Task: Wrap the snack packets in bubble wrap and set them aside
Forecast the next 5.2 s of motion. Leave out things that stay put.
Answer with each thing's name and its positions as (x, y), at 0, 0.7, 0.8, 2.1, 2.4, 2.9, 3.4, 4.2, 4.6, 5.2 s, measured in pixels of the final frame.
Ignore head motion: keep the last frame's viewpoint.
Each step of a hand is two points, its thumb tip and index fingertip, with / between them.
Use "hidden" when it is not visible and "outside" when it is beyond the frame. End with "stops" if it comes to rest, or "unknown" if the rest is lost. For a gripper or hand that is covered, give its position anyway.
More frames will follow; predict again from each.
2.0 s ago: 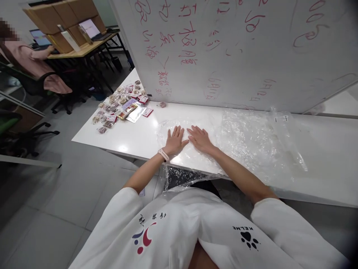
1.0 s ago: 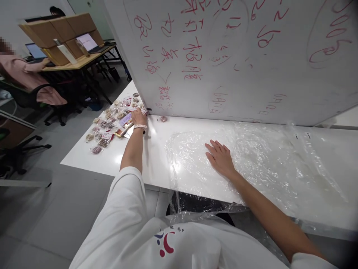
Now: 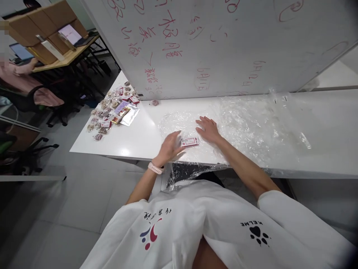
red and white snack packet: (190, 141) (192, 144) (192, 144) (190, 145) (191, 148) (194, 146) (187, 139) (186, 138) (187, 135) (190, 133)
clear plastic wrap sheet: (187, 140) (190, 139) (191, 135) (188, 133) (187, 134) (187, 133) (186, 131) (185, 137) (188, 134) (192, 131)
left hand: (183, 148)/(181, 138) (170, 144)/(176, 150) (166, 133)/(179, 131) (191, 148)/(187, 142) (183, 151)/(176, 145) (192, 153)/(193, 147) (184, 132)/(184, 134) (175, 142)/(173, 139) (192, 139)/(185, 128) (185, 132)/(188, 130)
right hand: (197, 127)/(196, 122) (217, 154)/(210, 156) (218, 143)/(210, 141) (194, 148)/(195, 141) (193, 151)/(195, 143) (194, 149)/(195, 143) (189, 140)/(187, 135) (187, 132)/(190, 138) (189, 129)/(190, 134) (189, 131)/(189, 135)

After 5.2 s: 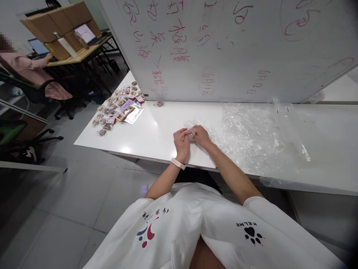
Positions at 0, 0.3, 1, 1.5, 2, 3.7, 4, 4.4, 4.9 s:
red and white snack packet: (191, 134) (194, 135) (193, 139) (192, 141) (193, 137) hidden (317, 95) (317, 95) hidden
clear plastic wrap sheet: (193, 132) (194, 135) (195, 130) (192, 141) (193, 138) hidden (317, 95) (317, 95) hidden
clear plastic wrap sheet: (250, 137) (250, 137) (250, 137) (250, 137) (250, 137) (250, 137) (250, 137) (246, 134) (226, 148)
left hand: (186, 133)/(189, 132) (193, 143)/(199, 136) (188, 142)/(192, 135) (189, 141)/(188, 139) (193, 131)/(188, 137) (194, 129)/(195, 129) (201, 128)/(201, 129) (206, 138)/(205, 131) (214, 144)/(209, 147)
right hand: (190, 132)/(190, 136) (201, 129)/(199, 132) (189, 138)/(184, 132) (195, 142)/(192, 139) (192, 135)/(193, 128) unknown

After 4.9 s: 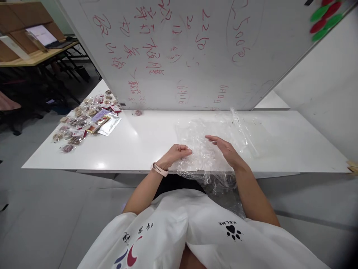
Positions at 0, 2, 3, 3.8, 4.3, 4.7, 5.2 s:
clear plastic wrap sheet: (204, 152) (190, 103) (161, 157) (161, 149) stops
small pink snack packet: (138, 113) (138, 113) (138, 113) (98, 121) (61, 128) (91, 134) (130, 141)
clear packet of reddish-brown snack: (67, 148) (67, 148) (67, 148) (67, 148) (67, 148) (60, 155) (109, 153)
left hand: (193, 149)/(189, 152) (112, 144)/(115, 140) (157, 197)/(164, 195) (144, 117)/(141, 110) (73, 128)/(72, 126) (76, 150)/(68, 149) (176, 151)/(176, 147)

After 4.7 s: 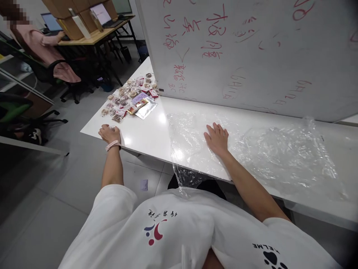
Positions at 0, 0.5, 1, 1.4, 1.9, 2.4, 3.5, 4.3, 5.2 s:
clear plastic wrap sheet: (195, 146) (195, 146) (198, 148) (203, 141) (202, 140) (200, 145) (216, 147) (208, 155) (207, 152)
small pink snack packet: (133, 115) (167, 130) (205, 147) (205, 147) (205, 151) (200, 154) hidden hidden hidden
clear packet of reddish-brown snack: (105, 128) (147, 137) (202, 150) (202, 150) (201, 151) (199, 155) hidden (206, 160) (206, 153)
left hand: (116, 126)/(110, 124) (210, 151)/(210, 146) (177, 175)/(178, 177) (196, 134)/(199, 136) (197, 152)/(198, 145) (197, 147)/(193, 146) (207, 161)/(212, 153) (205, 163)/(206, 153) (202, 141)/(192, 130)
right hand: (206, 133)/(207, 126) (212, 129)/(208, 125) (213, 188)/(206, 189) (218, 149)/(214, 138) (210, 151)/(206, 149) (203, 158)/(199, 151) (224, 161)/(221, 151) (208, 166)/(206, 154) (208, 161)/(207, 150)

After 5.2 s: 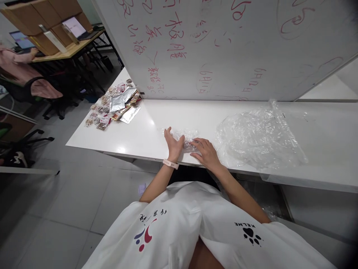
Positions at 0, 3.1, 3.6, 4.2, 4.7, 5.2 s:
clear plastic wrap sheet: (188, 143) (312, 98) stops
clear plastic wrap sheet: (253, 137) (252, 142) (255, 119) (190, 114) (176, 117) (186, 134)
left hand: (184, 135)/(174, 126) (189, 123)/(189, 123) (223, 149)/(213, 123) (119, 92)/(117, 91) (121, 139)/(120, 140) (148, 162)/(149, 151)
right hand: (192, 152)/(189, 143) (269, 106)/(266, 106) (279, 77)/(279, 82) (248, 89)/(250, 92) (241, 120)/(242, 132) (224, 129)/(214, 131)

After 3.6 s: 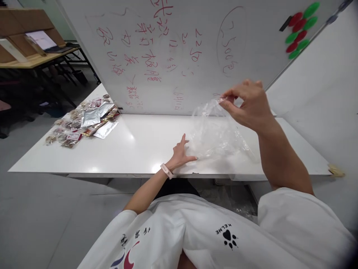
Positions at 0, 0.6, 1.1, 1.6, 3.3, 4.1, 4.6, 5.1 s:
clear plastic wrap sheet: (215, 131) (167, 128) (154, 131) (165, 147) stops
silver foil pouches: (106, 129) (106, 129) (106, 129) (106, 129) (106, 129) (115, 129) (120, 129) (166, 154)
left hand: (197, 157)/(187, 136) (95, 109)/(94, 108) (95, 155)/(94, 156) (126, 179)/(127, 166) unknown
right hand: (221, 103)/(222, 106) (205, 109)/(207, 111) (206, 132)/(208, 141) (195, 140)/(188, 142) (161, 148)/(159, 142) unknown

